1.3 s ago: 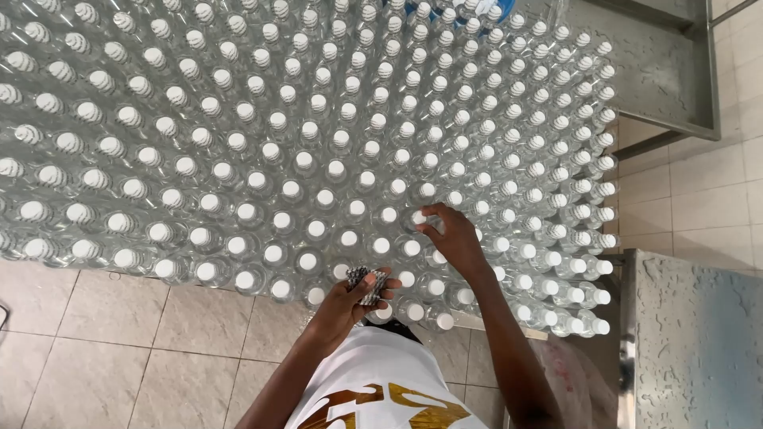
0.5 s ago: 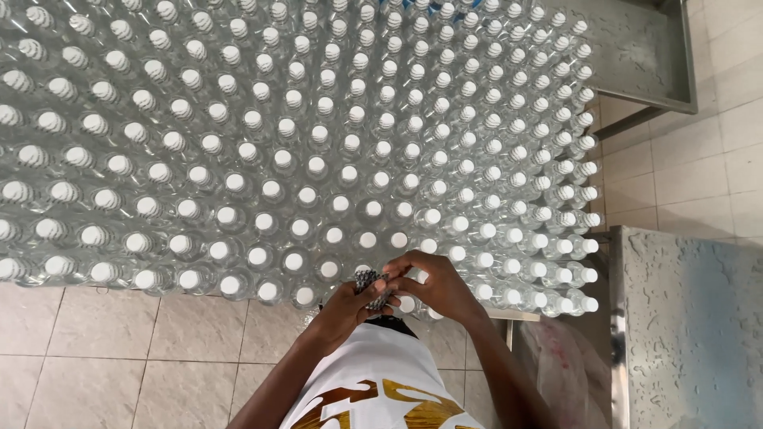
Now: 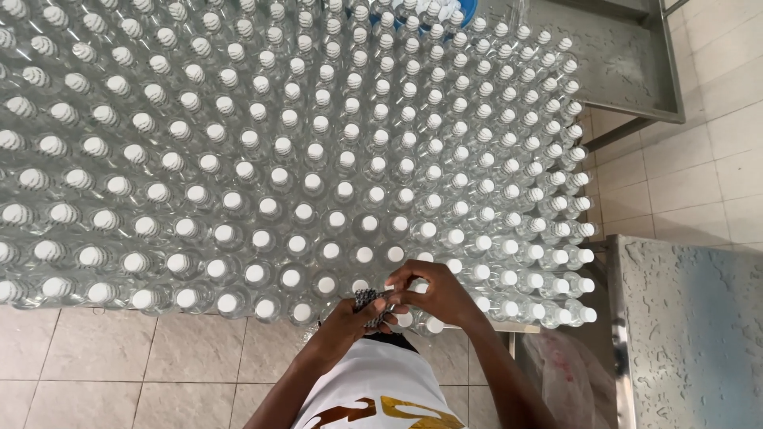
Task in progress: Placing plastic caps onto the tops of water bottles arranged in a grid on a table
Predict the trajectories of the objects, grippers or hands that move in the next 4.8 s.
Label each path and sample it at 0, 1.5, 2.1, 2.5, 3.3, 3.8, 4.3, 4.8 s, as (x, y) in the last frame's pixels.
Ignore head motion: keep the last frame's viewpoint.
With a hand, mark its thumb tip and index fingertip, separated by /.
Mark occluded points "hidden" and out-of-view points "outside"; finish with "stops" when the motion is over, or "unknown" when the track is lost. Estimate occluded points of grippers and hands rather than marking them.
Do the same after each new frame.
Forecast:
bundle of patterned plastic cap seals: (373, 305) (363, 296) (372, 293) (391, 302) (395, 296) stops
clear plastic cap seal: (389, 294) (428, 229) (427, 229) hidden hidden hidden hidden hidden
left hand: (383, 301)/(402, 302) (369, 290)/(383, 283) (375, 285)/(392, 280) (402, 301)/(415, 305) (401, 290)/(414, 285) stops
right hand: (390, 297)/(388, 287) (428, 237)/(428, 228) (424, 256)/(427, 235) (403, 309)/(400, 289) (460, 224)/(455, 218) (469, 233)/(460, 223) stops

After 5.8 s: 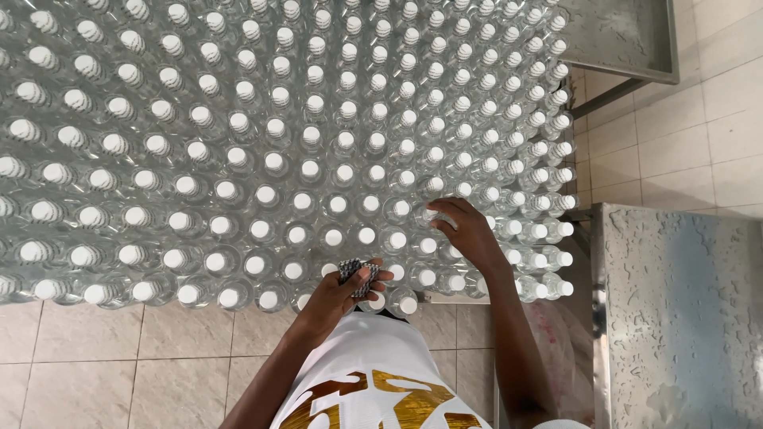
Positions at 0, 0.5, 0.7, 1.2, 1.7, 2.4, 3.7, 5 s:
bundle of patterned plastic cap seals: (359, 278) (350, 281) (344, 282) (343, 283) (348, 282) (351, 283) (348, 282) (441, 319)
left hand: (365, 270)/(379, 263) (357, 273)/(373, 266) (351, 275)/(367, 268) (350, 276)/(366, 269) (355, 276)/(370, 268) (358, 276)/(373, 268) (355, 273)/(370, 266) (457, 318)/(466, 314)
right hand: (432, 223)/(428, 207) (428, 225)/(424, 208) (432, 223)/(433, 202) (435, 219)/(434, 212) (438, 215)/(443, 207) (441, 202)/(441, 202) (424, 224)/(421, 201) (639, 360)/(645, 353)

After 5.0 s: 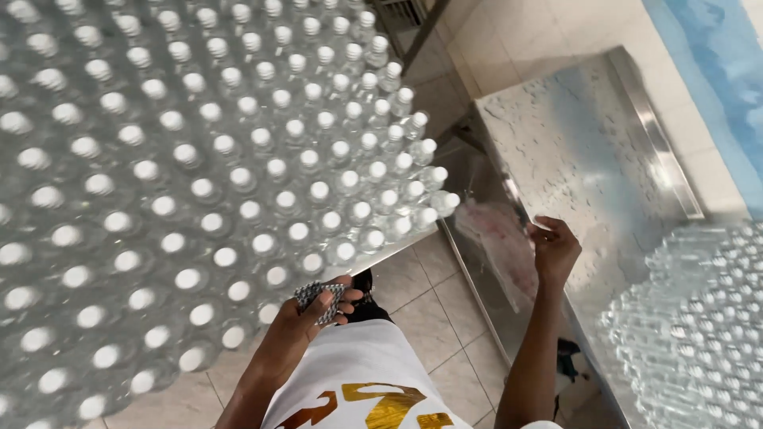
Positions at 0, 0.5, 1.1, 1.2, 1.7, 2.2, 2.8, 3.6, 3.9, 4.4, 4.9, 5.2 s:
bundle of patterned plastic cap seals: (320, 300) (465, 242) (482, 211) (480, 212) (447, 234) (374, 257) (279, 301) (298, 290) (303, 289) (302, 290) (309, 284) (329, 270)
clear plastic cap seal: hidden hidden hidden hidden hidden (385, 227) (312, 186) (316, 188) (316, 188) (316, 187) (316, 189) hidden
left hand: (329, 293)/(349, 280) (475, 230)/(478, 231) (485, 200)/(488, 199) (484, 201)/(487, 199) (461, 225)/(465, 223) (378, 245)/(387, 236) (277, 294)/(294, 273) (294, 282)/(306, 260) (300, 283)/(311, 261) (297, 283)/(307, 260) (306, 278)/(317, 254) (323, 266)/(341, 251)
right hand: (535, 229)/(536, 220) (498, 216)/(518, 196) (529, 183)/(533, 168) (531, 179)/(530, 162) (460, 233)/(454, 217) (389, 221)/(384, 209) (319, 182)/(314, 180) (320, 186)/(320, 187) (323, 188)/(325, 187) (321, 194)/(318, 183) (328, 196)/(307, 178) (346, 272)/(329, 248)

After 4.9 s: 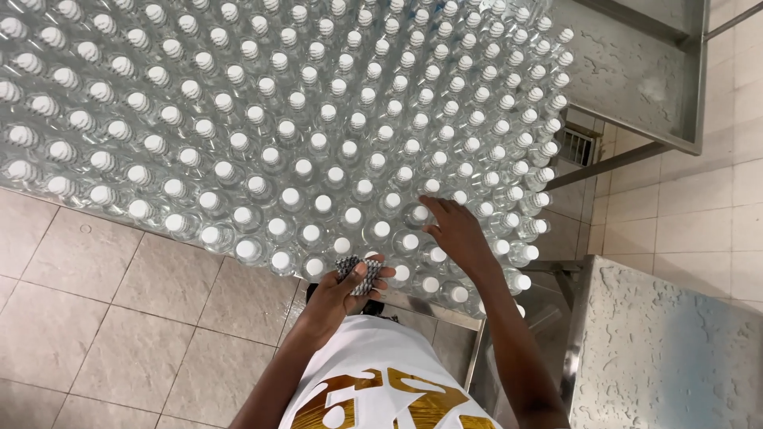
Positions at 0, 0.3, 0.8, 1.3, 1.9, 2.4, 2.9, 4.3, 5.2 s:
bundle of patterned plastic cap seals: (359, 273) (380, 277) (398, 290) (377, 281) (378, 275) (378, 273) (390, 276) (396, 279) (398, 281)
left hand: (362, 265)/(382, 258) (380, 269)/(400, 272) (410, 282)/(423, 292) (383, 271)/(397, 281) (383, 270)/(398, 274) (382, 264)/(400, 272) (395, 268)/(410, 278) (404, 274)/(417, 271) (406, 273)/(418, 269)
right hand: (424, 226)/(420, 200) (395, 287)/(398, 259) (413, 296)/(418, 277) (454, 213)/(455, 199) (460, 215)/(456, 205) (449, 228)/(455, 213) (445, 231)/(445, 211) (489, 225)/(486, 220) (476, 242)/(484, 223)

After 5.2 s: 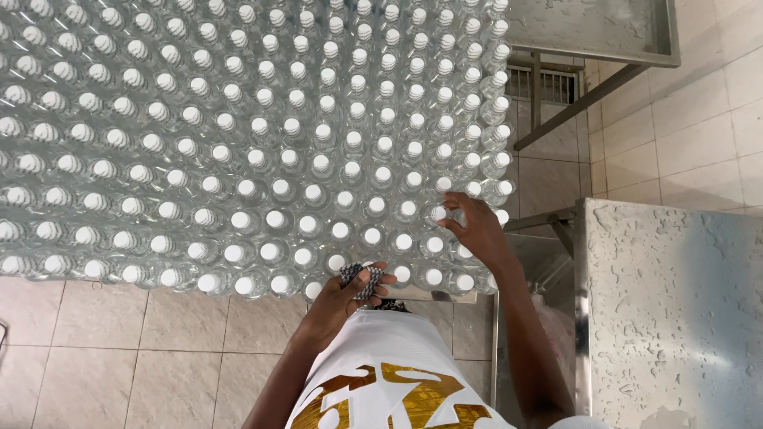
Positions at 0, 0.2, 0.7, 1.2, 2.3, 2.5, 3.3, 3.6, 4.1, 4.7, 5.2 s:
bundle of patterned plastic cap seals: (361, 280) (364, 280) (365, 280) (384, 280) (384, 279) (386, 281) (437, 285) (437, 280) (434, 273) (449, 277) (453, 288)
clear plastic cap seal: hidden hidden hidden hidden hidden hidden hidden (492, 233) (508, 215) (501, 215) (501, 216)
left hand: (366, 272)/(382, 263) (369, 270)/(386, 263) (370, 271)/(386, 263) (397, 276)/(410, 277) (389, 274)/(405, 268) (392, 275)/(407, 269) (453, 277)/(461, 294) (446, 275)/(456, 276) (444, 265)/(455, 266) (460, 270)/(468, 270) (463, 280)/(471, 279)
right hand: (439, 220)/(444, 199) (439, 222)/(435, 204) (435, 225)/(432, 204) (397, 285)/(399, 265) (471, 225)/(472, 223) (470, 229)/(473, 228) (452, 287)/(455, 271) (498, 233)/(499, 224) (509, 220)/(510, 211) (498, 227)/(500, 206) (496, 225)/(495, 207)

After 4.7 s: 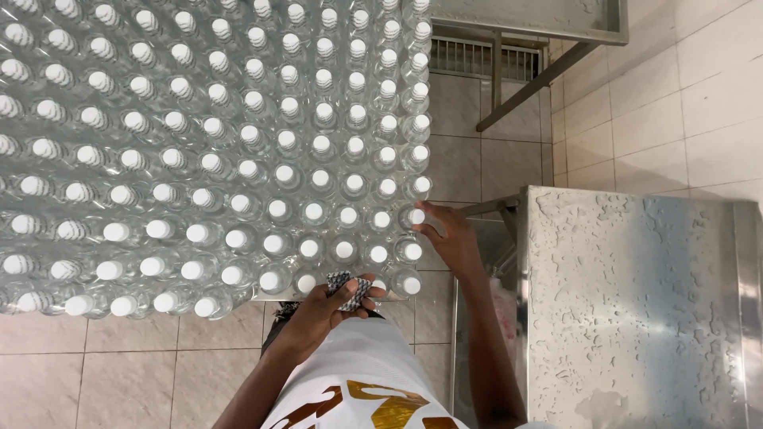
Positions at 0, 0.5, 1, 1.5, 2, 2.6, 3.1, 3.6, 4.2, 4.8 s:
bundle of patterned plastic cap seals: (348, 290) (353, 300) (328, 326) (310, 371) (310, 344) (338, 325) (352, 333) (325, 331) (274, 334) (251, 347)
clear plastic cap seal: (417, 216) (416, 218) (407, 260) hidden hidden hidden hidden hidden hidden hidden
clear plastic cap seal: hidden hidden hidden hidden hidden hidden hidden (363, 311) (376, 258) (372, 253)
left hand: (355, 283)/(374, 279) (360, 294)/(378, 289) (335, 323)/(356, 312) (320, 373)/(344, 373) (310, 344)/(337, 326) (343, 321)/(362, 310) (365, 329)/(380, 324) (332, 328)/(353, 316) (276, 334)/(303, 314) (256, 341)/(280, 344)
right hand: (415, 229)/(418, 206) (412, 227)/(411, 207) (391, 290)/(393, 272) (338, 359)/(339, 349) (418, 248)/(418, 233) (411, 265)/(417, 234) (366, 332)/(364, 319) (360, 307)/(366, 288) (384, 255)/(383, 246) (369, 248)/(380, 238)

